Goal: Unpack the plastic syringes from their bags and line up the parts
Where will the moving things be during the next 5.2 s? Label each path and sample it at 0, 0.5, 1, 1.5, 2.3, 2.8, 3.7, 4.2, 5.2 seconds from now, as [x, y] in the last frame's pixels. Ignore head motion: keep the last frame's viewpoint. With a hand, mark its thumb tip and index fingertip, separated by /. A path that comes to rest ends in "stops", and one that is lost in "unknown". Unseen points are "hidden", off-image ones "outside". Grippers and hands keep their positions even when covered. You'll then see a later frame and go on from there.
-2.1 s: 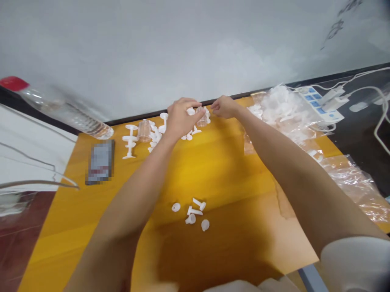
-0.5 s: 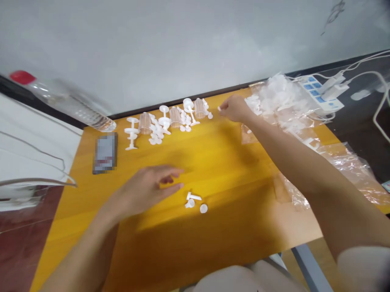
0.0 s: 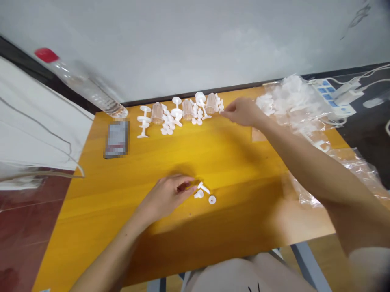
clear plastic bag: [264, 111] [264, 111] [264, 111] [264, 111] [264, 111] [264, 111] [262, 110] [251, 154] [224, 172]
long white nozzle: [204, 187] [206, 179] [208, 171] [221, 111] hidden hidden hidden hidden hidden
short white nozzle: [199, 194] [199, 194] [199, 194] [199, 194] [210, 153] [232, 123] hidden hidden hidden
short white nozzle: [212, 200] [222, 157] [230, 122] [226, 106] hidden hidden hidden hidden hidden
left hand: [196, 190]/[197, 188] [204, 178]/[203, 183] [205, 173]/[211, 169] [222, 115]/[223, 115] [215, 148]/[215, 152] [230, 118]/[229, 118] [227, 167]/[227, 160] [239, 192]/[240, 184] [203, 180]/[201, 189]
right hand: [222, 118]/[226, 123] [200, 186]/[204, 182] [233, 121]/[230, 124] [228, 111]/[224, 106] [278, 144]/[275, 131] [238, 127]/[233, 124] [251, 131]/[249, 117] [242, 169]/[244, 171] [241, 173]/[241, 154]

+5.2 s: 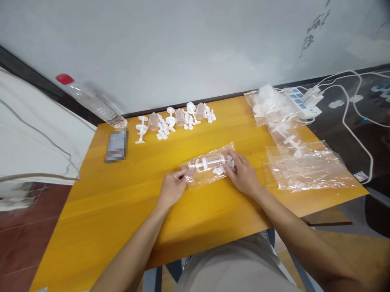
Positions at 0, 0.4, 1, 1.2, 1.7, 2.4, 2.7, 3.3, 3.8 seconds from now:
white syringe plunger with collar: [199, 165] [166, 169] [106, 177] [165, 162] [187, 164] [180, 169] [180, 168] [172, 166] [174, 167]
clear syringe barrel: [215, 162] [188, 163] [145, 158] [194, 146] [206, 151] [201, 159] [199, 161] [195, 158] [191, 159]
small white syringe tip: hidden [204, 157] [171, 145] [215, 132] [221, 141] hidden hidden [212, 151] [210, 148]
left hand: [193, 173]/[192, 183] [157, 178]/[156, 191] [83, 202]/[82, 226] [138, 184]/[140, 202] [197, 169]/[184, 151] [191, 174]/[184, 161] [183, 162]/[185, 163] [183, 168]/[177, 161] [179, 158]/[179, 162]
right hand: [226, 166]/[225, 150] [227, 164]/[222, 157] [211, 158]/[212, 153] [204, 139]/[202, 154] [218, 140]/[212, 151] [214, 141]/[222, 161] [211, 148]/[222, 161] [210, 144]/[221, 160] [202, 150]/[209, 156]

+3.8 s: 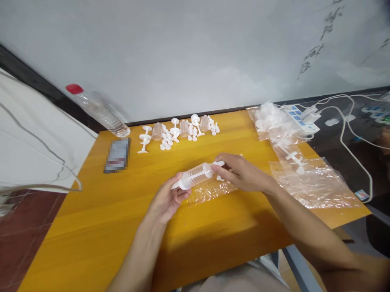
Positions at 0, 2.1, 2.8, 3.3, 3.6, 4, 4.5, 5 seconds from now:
white syringe plunger with collar: [182, 183] [167, 178] [201, 164] [225, 120] [223, 122] [221, 123] [221, 126] [220, 121]
clear syringe barrel: [199, 174] [191, 171] [246, 125] [232, 121] [230, 121] stops
small white syringe tip: [218, 164] [228, 115] [236, 119] hidden hidden hidden hidden hidden
left hand: [186, 172]/[185, 175] [172, 168]/[172, 167] [201, 160]/[197, 158] [225, 107]/[219, 114] [224, 110]/[219, 116] [223, 116]/[218, 115] [231, 124]/[228, 114] [205, 118]/[201, 118]
right hand: [213, 168]/[218, 173] [229, 117]/[234, 116] [240, 121]/[245, 126] [225, 117]/[233, 122] [227, 115]/[232, 120] [224, 113]/[229, 116] [230, 113]/[230, 116] [239, 111]/[243, 117]

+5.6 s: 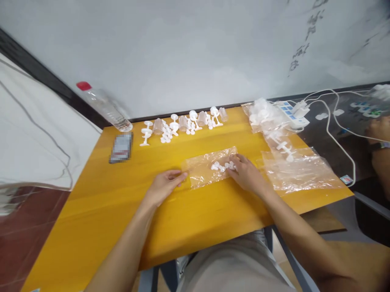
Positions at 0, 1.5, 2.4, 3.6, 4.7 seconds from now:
clear plastic bag: [211, 168] [211, 165] [220, 164] [331, 201] [285, 162]
left hand: [190, 173]/[185, 174] [196, 180]/[198, 171] [198, 181]/[202, 171] [198, 181]/[200, 179] [186, 183]/[189, 176]
right hand: [230, 168]/[229, 159] [236, 147]/[235, 144] [239, 144]/[239, 141] [340, 180]/[341, 180] [207, 182]/[208, 176]

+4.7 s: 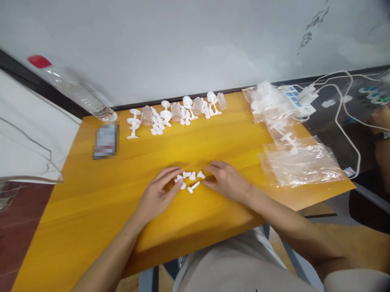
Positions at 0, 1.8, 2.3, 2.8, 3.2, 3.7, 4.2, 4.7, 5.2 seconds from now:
short white nozzle: hidden [179, 177] [179, 177] [179, 177] [179, 177] [179, 177] [183, 157] [225, 120] [231, 107]
short white nozzle: [186, 174] [186, 174] [186, 174] [186, 174] [186, 174] [186, 174] [186, 174] [200, 156] [211, 140]
short white nozzle: [193, 176] [193, 176] [193, 176] [193, 176] [192, 175] [223, 126] [226, 106] hidden hidden
short white nozzle: [179, 178] [168, 166] [231, 96] hidden hidden hidden hidden hidden hidden
left hand: [182, 182]/[185, 174] [169, 170]/[169, 166] [230, 97]/[230, 95] [214, 89]/[210, 93] [174, 180]/[181, 173] [176, 177]/[177, 177] [182, 158]/[181, 160] [193, 165]/[190, 158] [216, 132]/[215, 134]

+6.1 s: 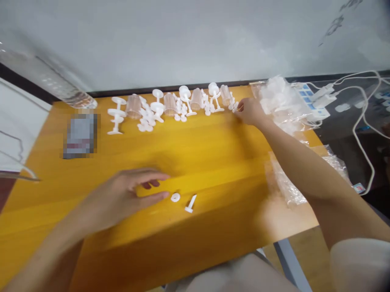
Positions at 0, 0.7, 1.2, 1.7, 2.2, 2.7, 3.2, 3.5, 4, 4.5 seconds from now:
clear bag with syringe inside: [296, 142] [296, 142] [296, 142] [296, 142] [296, 142] [301, 143] [344, 135] [295, 142] [192, 167] [193, 179]
long white nozzle: [191, 204] [218, 146] [241, 107] stops
short white nozzle: [175, 197] [223, 115] [235, 108] hidden hidden hidden hidden hidden hidden hidden
left hand: [169, 194]/[171, 182] [223, 116]/[225, 113] [234, 108]/[233, 107] [267, 122]/[277, 109] [269, 126]/[277, 109] [278, 142]/[299, 137] [313, 129]/[316, 128] [289, 129]/[286, 126] [140, 186]/[137, 174] [170, 185]/[171, 173]
right hand: [236, 111]/[238, 108] [229, 147]/[227, 152] [247, 103]/[246, 96] [283, 105]/[287, 108] [288, 106]/[292, 102] [301, 129]/[309, 135] [356, 108]/[329, 122] [340, 132]/[303, 122] [215, 184]/[203, 151] [215, 186]/[198, 157]

